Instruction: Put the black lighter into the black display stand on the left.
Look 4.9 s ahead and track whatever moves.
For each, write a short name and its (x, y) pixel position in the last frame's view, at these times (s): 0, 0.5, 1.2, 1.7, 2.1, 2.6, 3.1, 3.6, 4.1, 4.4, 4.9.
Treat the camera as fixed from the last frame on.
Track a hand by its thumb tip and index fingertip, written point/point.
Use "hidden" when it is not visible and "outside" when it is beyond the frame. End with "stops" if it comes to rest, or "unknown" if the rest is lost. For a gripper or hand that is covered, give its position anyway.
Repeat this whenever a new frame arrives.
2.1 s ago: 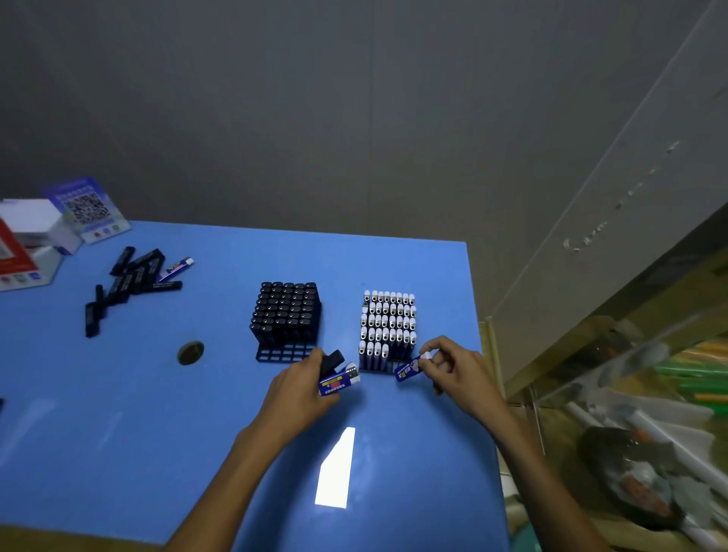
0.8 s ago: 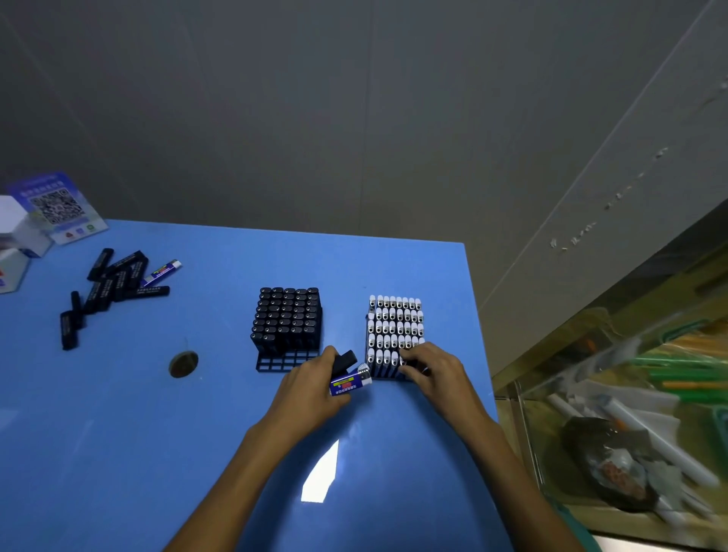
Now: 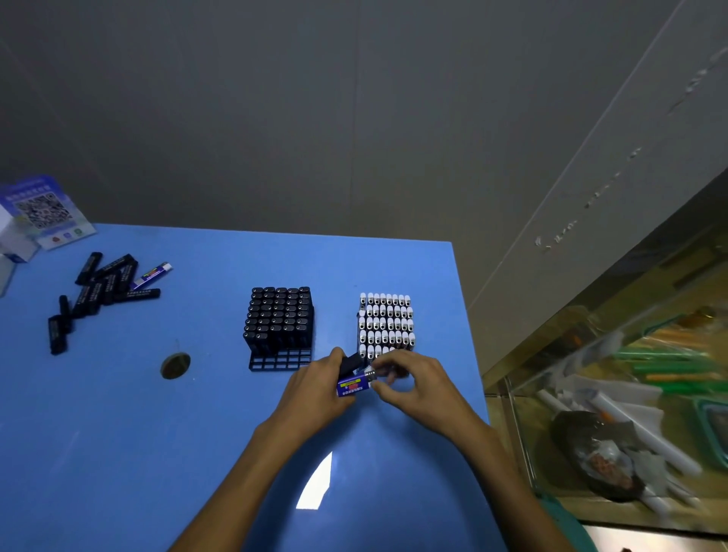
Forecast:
blue lighter with white cap: (355, 386) (368, 374) (419, 357) (420, 355) (407, 358) (404, 357) (401, 356) hidden hidden hidden hidden
blue lighter with white cap: hidden hidden (341, 378) (341, 380) (342, 380) (341, 377) (344, 377) (360, 375) (366, 379) (382, 373) (415, 368)
black lighter: (351, 363) (354, 362) (335, 361) (336, 362) (337, 362) (337, 359) (340, 359) (356, 358) (361, 361) (358, 366) (354, 366)
left hand: (352, 388)/(341, 371) (351, 390)/(342, 370) (333, 389)/(323, 372) (334, 389)/(326, 372) (335, 389)/(325, 373) (333, 388)/(324, 371) (336, 388)/(328, 371) (354, 386)/(344, 367) (362, 390)/(349, 374) (361, 385)/(345, 377) (356, 381)/(341, 382)
right hand: (374, 384)/(372, 370) (385, 369)/(384, 364) (414, 365)/(411, 355) (411, 361)/(414, 354) (407, 365)/(405, 352) (400, 368)/(403, 352) (398, 365)/(403, 348) (377, 373)/(378, 360) (376, 372)/(373, 368) (400, 366)/(399, 364) (426, 369)/(422, 364)

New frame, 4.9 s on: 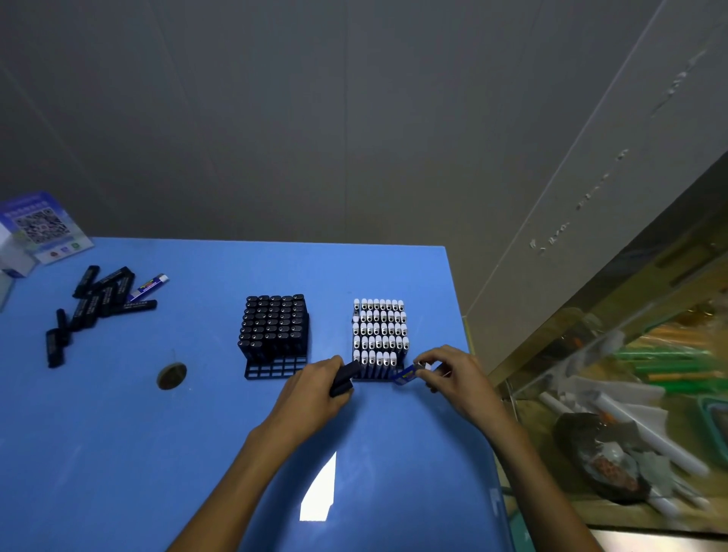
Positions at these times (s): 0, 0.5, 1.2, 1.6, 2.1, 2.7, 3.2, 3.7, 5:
black lighter: (347, 371) (346, 370) (344, 368) (344, 367) (351, 371) (361, 377) (398, 361) (405, 376) (275, 367)
black lighter: hidden hidden hidden hidden hidden hidden (339, 386) (340, 400) (212, 380)
black lighter: hidden hidden hidden hidden hidden hidden (340, 399) (343, 411) (212, 392)
left hand: (350, 386)/(334, 387) (346, 384)/(333, 386) (345, 382)/(332, 381) (343, 380)/(331, 380) (350, 381)/(338, 379) (348, 392)/(338, 387) (342, 395)/(329, 391) (347, 406)/(331, 406) (216, 387)/(201, 385)
right hand: (420, 373)/(416, 368) (415, 371)/(415, 365) (399, 371)/(402, 359) (397, 372)/(398, 358) (372, 369)/(371, 358) (368, 379)/(374, 372) (405, 373)/(402, 364) (407, 387)/(418, 383) (263, 376)/(273, 372)

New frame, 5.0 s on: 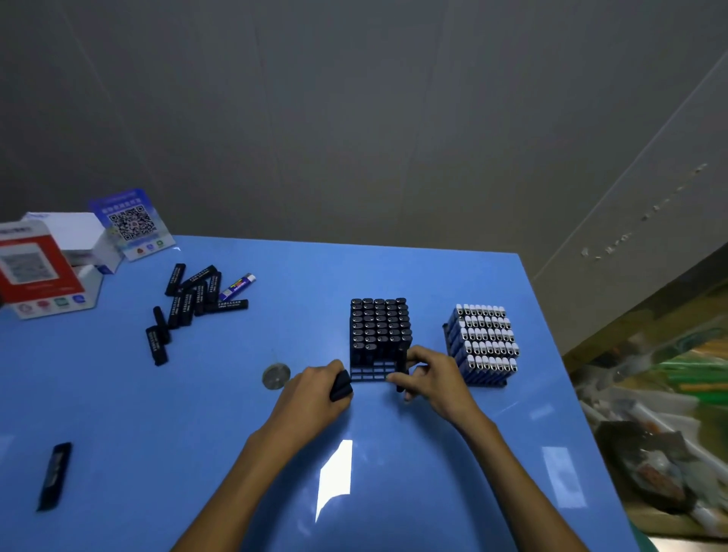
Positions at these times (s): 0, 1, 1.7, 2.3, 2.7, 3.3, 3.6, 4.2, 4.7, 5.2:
black lighter: (402, 370) (387, 350) (383, 350) hidden hidden hidden hidden hidden hidden hidden
black lighter: (341, 381) (329, 374) (327, 372) (351, 381) (365, 374) (390, 359) (393, 355) (399, 353) (395, 346) (406, 351)
black lighter: (342, 393) (330, 385) (329, 383) (351, 393) (350, 393) (346, 393) stops
left hand: (344, 388)/(332, 386) (332, 376)/(320, 377) (329, 377)/(318, 377) (356, 388)/(349, 376) (350, 391)/(346, 382) (345, 398)/(344, 394) stops
right hand: (389, 379)/(402, 374) (386, 356)/(383, 344) (385, 353)/(387, 345) (352, 377)/(358, 368) (384, 363)/(379, 368) (405, 371)/(396, 368) (403, 376)/(396, 362) (399, 380)/(409, 370) (396, 370)/(412, 357) (402, 367)/(397, 363)

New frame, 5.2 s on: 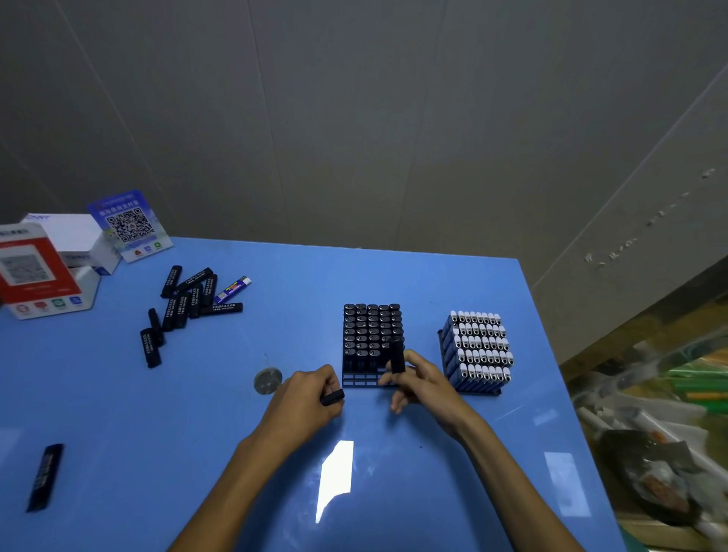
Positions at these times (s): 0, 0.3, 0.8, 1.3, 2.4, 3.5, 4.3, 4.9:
black lighter: (332, 397) (332, 399) (334, 399) (334, 401) (335, 397) (350, 394) (394, 362) (403, 369)
left hand: (333, 402)/(330, 399) (335, 403)/(331, 399) (335, 405)/(332, 401) (335, 407)/(333, 403) (336, 401)/(333, 398) (352, 401)/(348, 384) (335, 391)/(332, 367) (340, 397)/(334, 377)
right hand: (392, 375)/(388, 371) (401, 369)/(393, 374) (401, 354)/(389, 369) (397, 372)/(396, 366) (390, 366)/(389, 354) (353, 400)/(351, 387) (406, 371)/(396, 365) (397, 389)/(412, 383)

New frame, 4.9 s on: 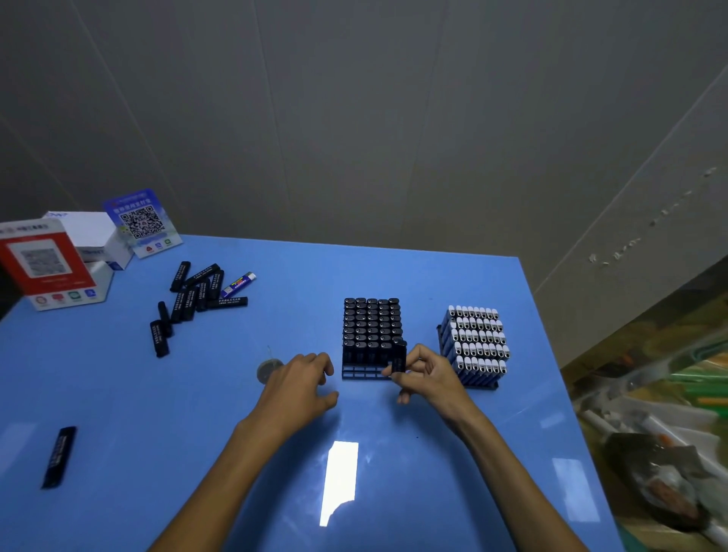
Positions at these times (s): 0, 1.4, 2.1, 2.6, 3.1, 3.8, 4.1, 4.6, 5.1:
black lighter: (59, 458) (59, 458) (59, 458) (59, 458) (71, 440) (86, 417) (104, 384) (146, 336) hidden
left hand: (338, 385)/(333, 366) (337, 373)/(330, 349) (330, 372)/(319, 343) (233, 405)/(220, 373) (71, 451)/(64, 417) (75, 428)/(92, 412) (108, 394)/(101, 384) (131, 361)/(137, 315) (170, 335)/(189, 316)
right hand: (393, 378)/(408, 372) (394, 356)/(395, 344) (392, 352)/(399, 332) (301, 383)/(308, 351) (166, 399)/(183, 369) (169, 401)/(186, 378) (194, 380)/(207, 364) (202, 364)/(214, 350) (219, 360)/(231, 347)

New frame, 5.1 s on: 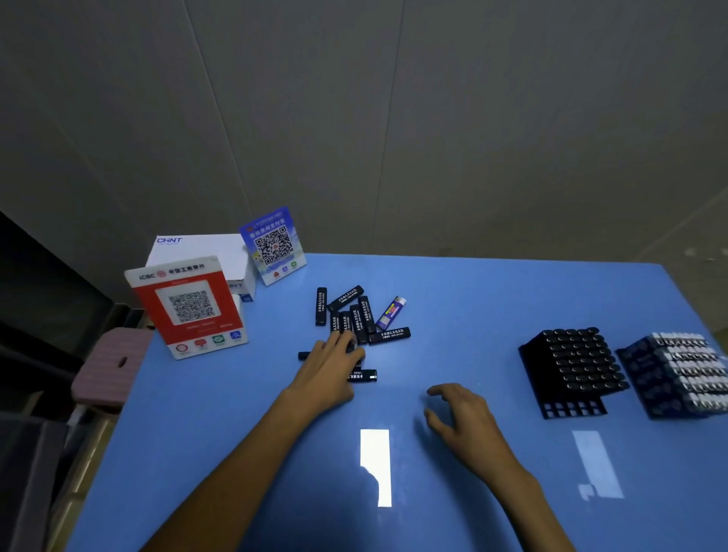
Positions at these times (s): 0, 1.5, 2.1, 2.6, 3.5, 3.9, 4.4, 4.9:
bunch of black lighters: (345, 363) (346, 393) (360, 398) (334, 353) (326, 367) (348, 399) (485, 447) (649, 501)
left hand: (346, 381)/(359, 356) (352, 410)/(340, 367) (351, 400)/(349, 385) (335, 356)/(322, 351) (322, 385)/(308, 374) (337, 418)/(329, 407) (481, 464)/(470, 449) (652, 522)/(641, 516)
right hand: (428, 412)/(428, 394) (415, 422)/(415, 403) (421, 425)/(419, 407) (419, 417)/(418, 400) (412, 411)/(413, 393) (436, 445)/(438, 419) (580, 504)/(583, 470) outside

